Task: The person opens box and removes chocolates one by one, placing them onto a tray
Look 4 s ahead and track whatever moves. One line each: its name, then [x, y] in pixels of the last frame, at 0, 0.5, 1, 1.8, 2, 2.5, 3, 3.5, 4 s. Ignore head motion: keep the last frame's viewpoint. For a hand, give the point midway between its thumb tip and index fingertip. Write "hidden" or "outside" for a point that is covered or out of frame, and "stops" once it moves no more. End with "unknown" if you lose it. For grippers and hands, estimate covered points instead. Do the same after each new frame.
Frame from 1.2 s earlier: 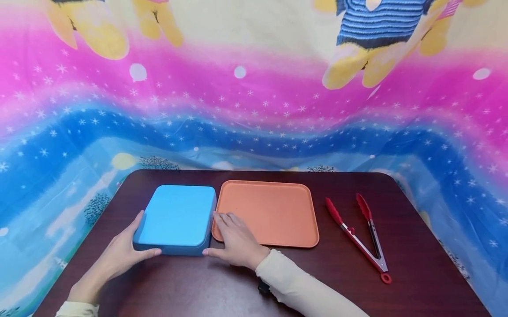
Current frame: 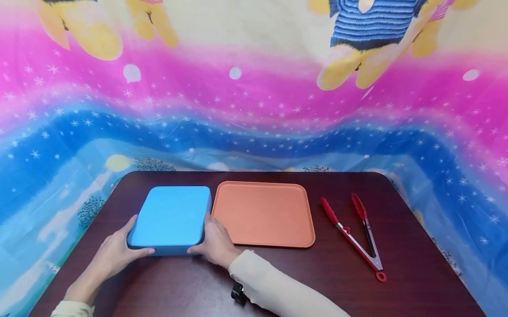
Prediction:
blue box lid: [171, 216] [170, 215] [170, 215] [169, 212] [170, 212] [170, 210] [173, 205] [173, 201] [174, 213]
left hand: [146, 231] [145, 232] [144, 233] [144, 228] [144, 227] [144, 224] [147, 218] [146, 215] [136, 218]
right hand: [198, 230] [196, 230] [196, 230] [198, 225] [198, 225] [199, 222] [202, 217] [210, 208] [212, 218]

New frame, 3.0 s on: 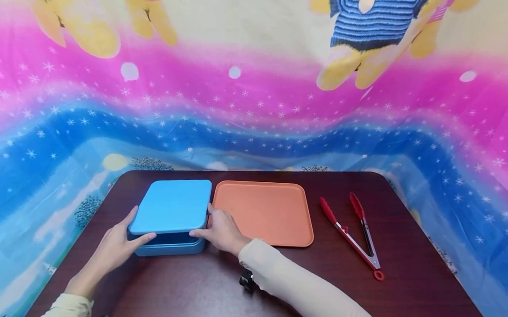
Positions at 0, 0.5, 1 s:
left hand: [146, 219] [144, 215] [134, 218]
right hand: [201, 217] [208, 208] [211, 218]

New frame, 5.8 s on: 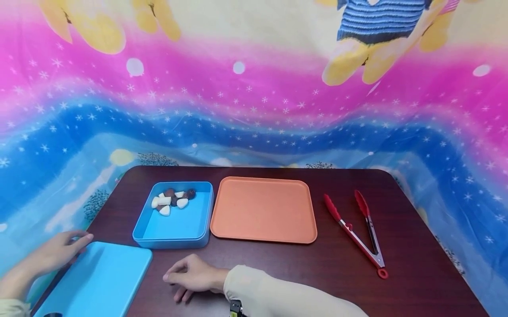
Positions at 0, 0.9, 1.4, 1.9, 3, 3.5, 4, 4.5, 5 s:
left hand: [90, 236] [132, 207] [140, 198] [146, 202] unknown
right hand: [164, 283] [204, 263] [225, 249] [251, 232] [326, 213] [356, 215] [367, 225] [364, 239] [369, 224]

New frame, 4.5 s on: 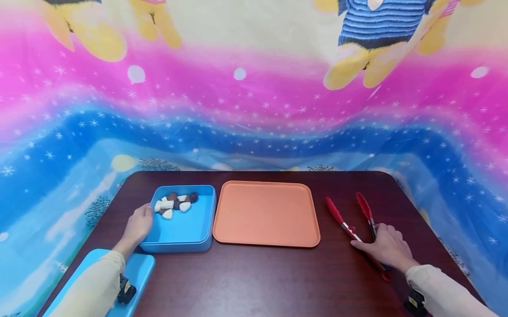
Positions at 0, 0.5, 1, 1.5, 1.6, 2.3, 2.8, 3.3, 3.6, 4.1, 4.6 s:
red-tipped metal tongs: [364, 235] [367, 227] [360, 218] [347, 218] [343, 219] [314, 220] [294, 221] [278, 221] [270, 221] [257, 220] [246, 219]
right hand: [368, 242] [373, 226] [365, 222] [350, 219] [346, 219] [318, 222] [297, 222] [280, 223] [271, 223] [258, 223] [248, 223]

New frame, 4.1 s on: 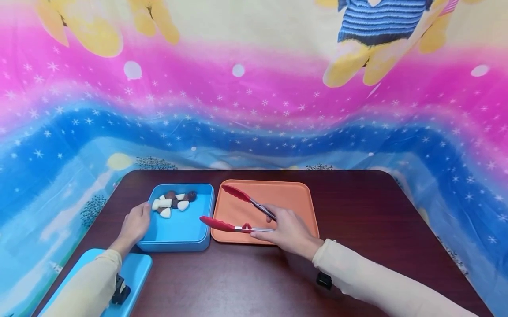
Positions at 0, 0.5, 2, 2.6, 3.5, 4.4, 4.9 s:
red-tipped metal tongs: [256, 219] [244, 218] [212, 212] [210, 212] [208, 210] [215, 210] [213, 211]
right hand: [257, 223] [246, 222] [216, 216] [211, 216] [212, 216] [218, 219] [216, 217]

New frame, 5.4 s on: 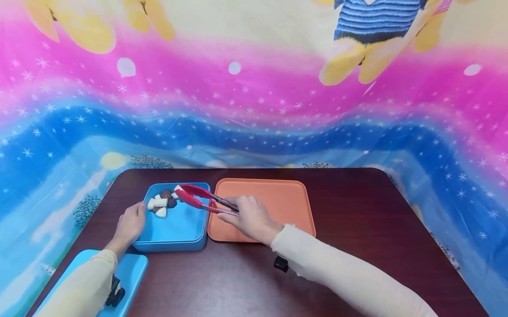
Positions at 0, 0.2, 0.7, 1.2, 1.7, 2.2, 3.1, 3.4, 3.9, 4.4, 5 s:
red-tipped metal tongs: [218, 205] [225, 204] [239, 202] [251, 198] [255, 198] [257, 199] [263, 190] [253, 197] [232, 207] [215, 211] [204, 214]
white heart-shaped chocolate: [178, 188] [185, 186] [201, 184] [217, 181] [223, 185] [228, 190] [231, 186] stops
right hand: [220, 212] [228, 208] [243, 207] [254, 205] [257, 205] [259, 205] [264, 200] [254, 203] [236, 216] [217, 215] [205, 217]

